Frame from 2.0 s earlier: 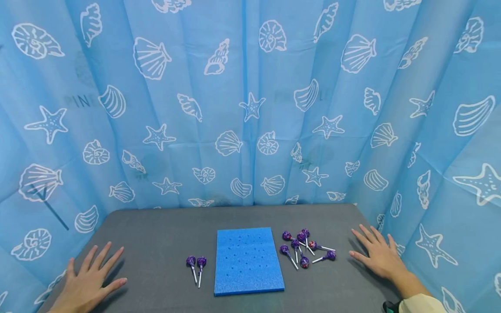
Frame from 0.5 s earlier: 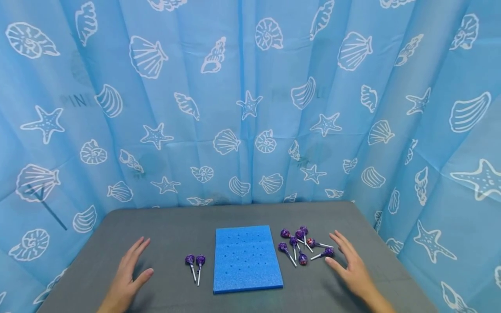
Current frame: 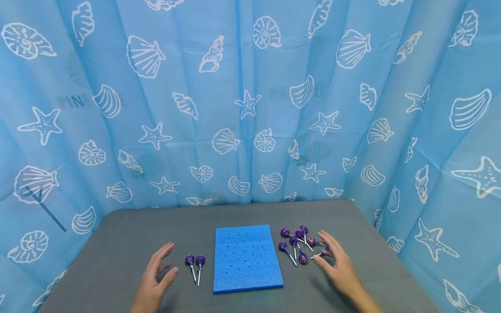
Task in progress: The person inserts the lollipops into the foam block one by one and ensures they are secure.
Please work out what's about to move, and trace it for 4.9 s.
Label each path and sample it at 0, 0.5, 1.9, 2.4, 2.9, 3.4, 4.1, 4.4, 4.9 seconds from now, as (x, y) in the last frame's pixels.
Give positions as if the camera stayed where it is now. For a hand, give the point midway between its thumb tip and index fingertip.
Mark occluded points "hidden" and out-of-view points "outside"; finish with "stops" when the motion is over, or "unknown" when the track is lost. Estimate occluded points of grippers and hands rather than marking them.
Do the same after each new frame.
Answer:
purple lollipop: (285, 250) (285, 250) (285, 250) (285, 250) (285, 250) (282, 247) (284, 244) (283, 233) (277, 220)
left hand: (181, 253) (204, 261) (228, 275) (229, 274) (229, 273) (229, 270) stops
right hand: (321, 245) (311, 240) (291, 238) (289, 241) (287, 244) (287, 245) (286, 243) (285, 232) (280, 218)

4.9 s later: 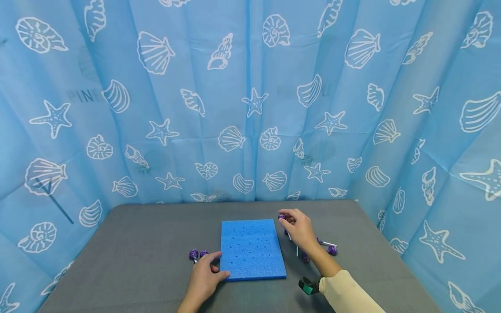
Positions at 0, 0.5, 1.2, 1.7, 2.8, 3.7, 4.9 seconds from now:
purple lollipop: (282, 218) (276, 213) (267, 215) (263, 218) stops
right hand: (284, 217) (279, 209) (271, 212) (267, 217) (275, 218) (291, 225) (290, 229)

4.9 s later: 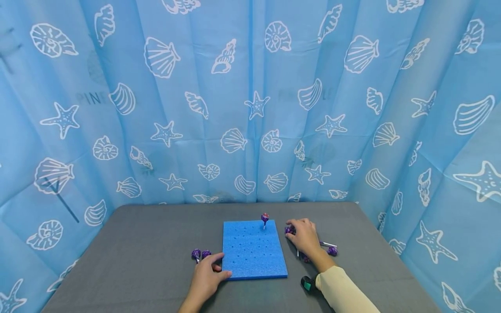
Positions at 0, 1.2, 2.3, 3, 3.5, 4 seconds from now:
purple lollipop: (289, 230) (282, 216) (273, 216) (270, 221) (269, 224) (268, 225)
right hand: (291, 230) (284, 215) (277, 215) (275, 219) (273, 222) (272, 224)

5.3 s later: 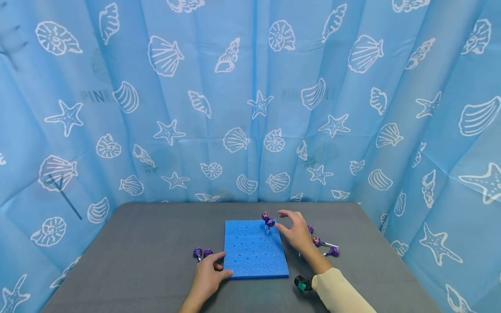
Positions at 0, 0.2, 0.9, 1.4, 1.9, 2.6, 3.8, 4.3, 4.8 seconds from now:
purple lollipop: hidden hidden (299, 243) (299, 243) (299, 239) (294, 227) (283, 224) (279, 225) (277, 228)
right hand: (282, 219) (287, 219) (297, 226) (300, 231) (298, 234) (295, 223) (288, 222) (285, 223) (281, 227)

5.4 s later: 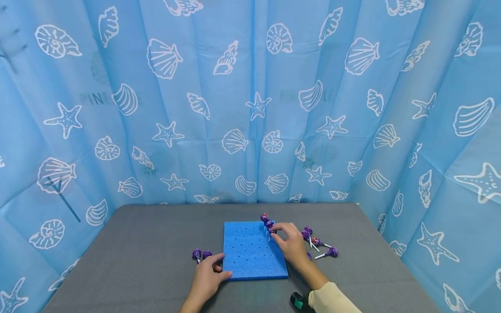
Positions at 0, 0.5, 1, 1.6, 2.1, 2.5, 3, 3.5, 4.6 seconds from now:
purple lollipop: (309, 256) (309, 256) (309, 256) (309, 256) (309, 256) (309, 256) (306, 255) (298, 249) (284, 236)
right hand: (277, 231) (277, 233) (285, 236) (297, 245) (305, 250) (307, 254) (307, 253) (300, 248) (285, 236)

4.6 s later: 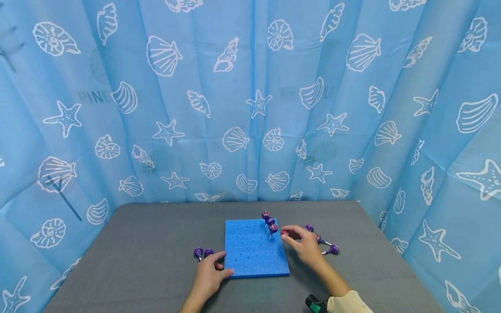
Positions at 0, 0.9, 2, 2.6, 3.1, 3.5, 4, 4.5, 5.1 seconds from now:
purple lollipop: (285, 235) (276, 239) (274, 243) stops
right hand: (287, 234) (277, 238) (275, 244) (278, 241) (283, 237) (290, 230) (300, 227) (303, 230) (306, 229)

